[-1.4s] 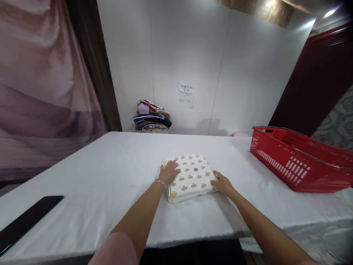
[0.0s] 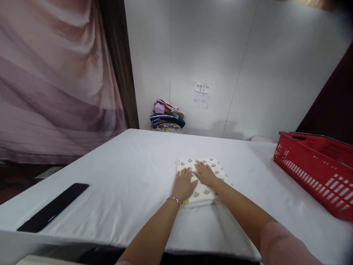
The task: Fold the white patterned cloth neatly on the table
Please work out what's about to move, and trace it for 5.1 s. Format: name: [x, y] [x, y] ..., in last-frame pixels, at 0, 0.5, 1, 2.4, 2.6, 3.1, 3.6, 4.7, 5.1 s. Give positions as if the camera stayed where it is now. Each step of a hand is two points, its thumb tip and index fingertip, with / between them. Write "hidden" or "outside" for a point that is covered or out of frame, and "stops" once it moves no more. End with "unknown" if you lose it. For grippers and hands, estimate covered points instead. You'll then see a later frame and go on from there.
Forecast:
left hand: [196, 181]/[193, 171] [192, 179]/[191, 172] [198, 202]/[196, 185] [173, 194]/[179, 189] [171, 194]/[177, 189] [179, 188]/[175, 191] [175, 185]/[174, 192] [177, 176]/[176, 180] [181, 171]/[177, 175]
right hand: [194, 172]/[194, 165] [216, 179]/[218, 170] [218, 177]/[220, 169] [194, 196]/[189, 189] [194, 197]/[189, 189] [193, 198]/[188, 189] [194, 199]/[188, 190] [197, 198]/[190, 189] [197, 196]/[193, 189]

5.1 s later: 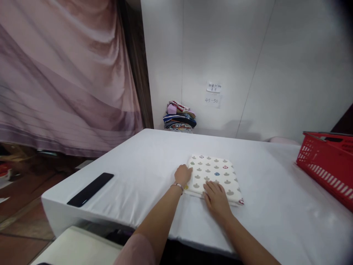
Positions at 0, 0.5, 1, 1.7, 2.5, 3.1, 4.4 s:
white patterned cloth: [212, 177] [212, 177] [212, 176] [212, 175] [211, 175] [210, 177] [220, 175]
left hand: [191, 168]/[188, 172] [192, 165]/[188, 168] [193, 162]/[189, 166] [193, 156]/[190, 160] [199, 163]/[195, 157] [199, 163]/[195, 158] [204, 182]/[198, 174]
right hand: [206, 193]/[202, 186] [206, 192]/[202, 186] [206, 192]/[202, 186] [205, 193]/[202, 185] [207, 196]/[202, 184] [215, 164]/[218, 159] [245, 170]/[243, 162]

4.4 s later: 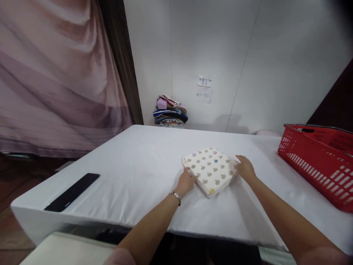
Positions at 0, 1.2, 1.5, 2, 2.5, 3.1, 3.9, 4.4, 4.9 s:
left hand: [195, 176]/[189, 169] [182, 161]/[185, 162] [183, 160]/[184, 157] [196, 170]/[198, 166] [196, 171]/[198, 167] [198, 174]/[200, 173] [203, 183]/[206, 185] [194, 170]/[200, 168] [193, 171]/[197, 171]
right hand: [233, 162]/[231, 155] [209, 193]/[204, 185] [209, 193]/[204, 185] [210, 192]/[205, 183] [233, 167]/[235, 162] [232, 168]/[232, 166] [207, 180]/[205, 174] [207, 183]/[207, 183] [207, 182]/[205, 182]

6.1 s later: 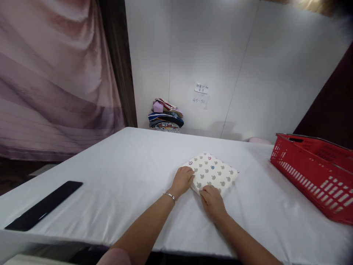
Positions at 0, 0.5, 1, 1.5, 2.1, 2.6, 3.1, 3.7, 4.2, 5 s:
left hand: [193, 177]/[195, 176] [191, 178]/[193, 180] [186, 168]/[186, 164] [193, 192]/[192, 182] [192, 195]/[189, 180] [194, 169]/[190, 168] [194, 160]/[190, 158] [192, 160]/[189, 156] [207, 170]/[203, 163] [203, 176]/[202, 171]
right hand: [203, 194]/[199, 196] [194, 188]/[192, 175] [192, 194]/[191, 177] [224, 199]/[209, 192] [195, 180]/[195, 173] [195, 182]/[195, 173] [195, 182]/[194, 174] [195, 182]/[193, 175] [195, 182]/[193, 173] [204, 193]/[200, 183]

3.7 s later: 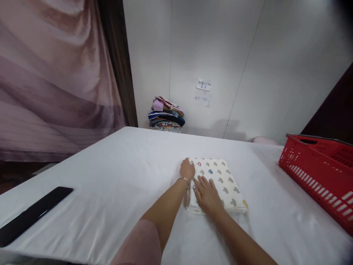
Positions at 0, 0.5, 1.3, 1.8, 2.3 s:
left hand: [192, 164]/[190, 159] [209, 176]/[204, 167] [204, 182]/[204, 176] [203, 184]/[204, 176] [198, 187]/[194, 177]
right hand: [196, 189]/[194, 180] [196, 190]/[194, 178] [205, 202]/[201, 189] [220, 187]/[220, 178] [228, 191]/[228, 181]

